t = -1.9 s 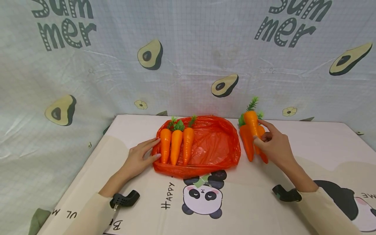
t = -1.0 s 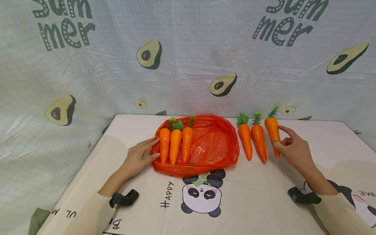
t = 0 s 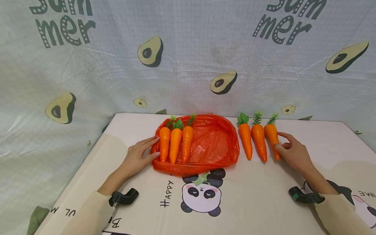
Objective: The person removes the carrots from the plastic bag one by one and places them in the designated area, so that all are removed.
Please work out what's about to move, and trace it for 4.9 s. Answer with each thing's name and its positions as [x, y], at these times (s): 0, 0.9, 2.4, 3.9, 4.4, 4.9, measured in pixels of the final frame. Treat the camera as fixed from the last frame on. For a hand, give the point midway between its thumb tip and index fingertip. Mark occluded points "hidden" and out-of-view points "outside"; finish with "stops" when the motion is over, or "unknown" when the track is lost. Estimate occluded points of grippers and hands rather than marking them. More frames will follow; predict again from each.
right hand: [275, 139] [273, 141] [275, 135] [230, 123] [210, 125] [194, 132]

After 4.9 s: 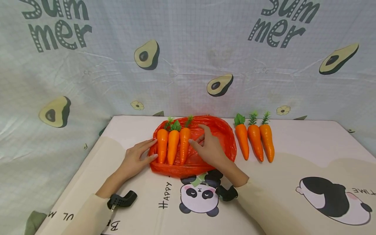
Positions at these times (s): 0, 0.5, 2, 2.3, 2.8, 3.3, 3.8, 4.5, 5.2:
dark orange toy carrot with pale green sprig: [184, 142] [184, 142] [184, 142] [184, 142] [185, 141] [187, 139] [196, 133] [218, 129] [239, 129]
right hand: [192, 134] [186, 139] [184, 140] [181, 140] [185, 141] [186, 139] [196, 135] [218, 131] [239, 131]

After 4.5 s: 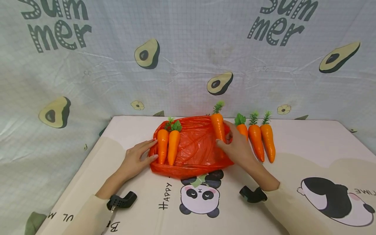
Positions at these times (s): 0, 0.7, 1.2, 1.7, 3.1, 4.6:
dark orange toy carrot with pale green sprig: [219, 129] [240, 129] [260, 129] [271, 126] [282, 134] [280, 139]
right hand: [218, 131] [240, 131] [260, 129] [272, 127] [281, 135] [278, 140]

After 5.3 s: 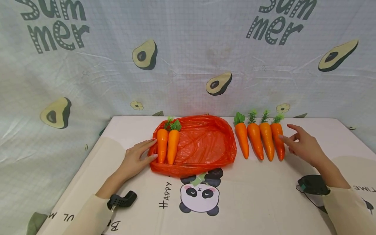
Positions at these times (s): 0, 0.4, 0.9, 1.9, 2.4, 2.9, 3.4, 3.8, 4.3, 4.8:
right hand: [281, 131] [269, 125] [240, 125] [194, 132] [179, 137] [170, 143] [167, 144] [172, 144] [173, 144] [175, 141]

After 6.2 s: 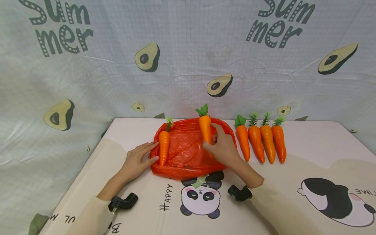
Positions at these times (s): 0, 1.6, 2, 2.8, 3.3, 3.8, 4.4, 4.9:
orange toy carrot with broad leaves: [206, 129] [265, 126] [274, 128] [296, 136] [295, 142] [294, 144] [291, 143] [290, 143]
right hand: [206, 134] [266, 130] [276, 130] [297, 138] [296, 143] [295, 145] [289, 144] [288, 143]

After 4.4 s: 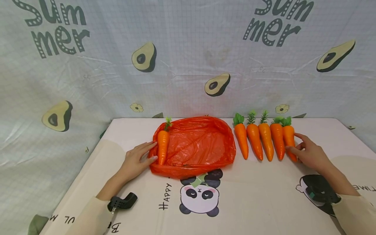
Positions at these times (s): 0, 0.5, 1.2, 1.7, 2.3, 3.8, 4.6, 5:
right hand: [288, 141] [286, 140] [289, 140] [291, 136] [272, 130] [190, 137] [171, 143] [165, 146]

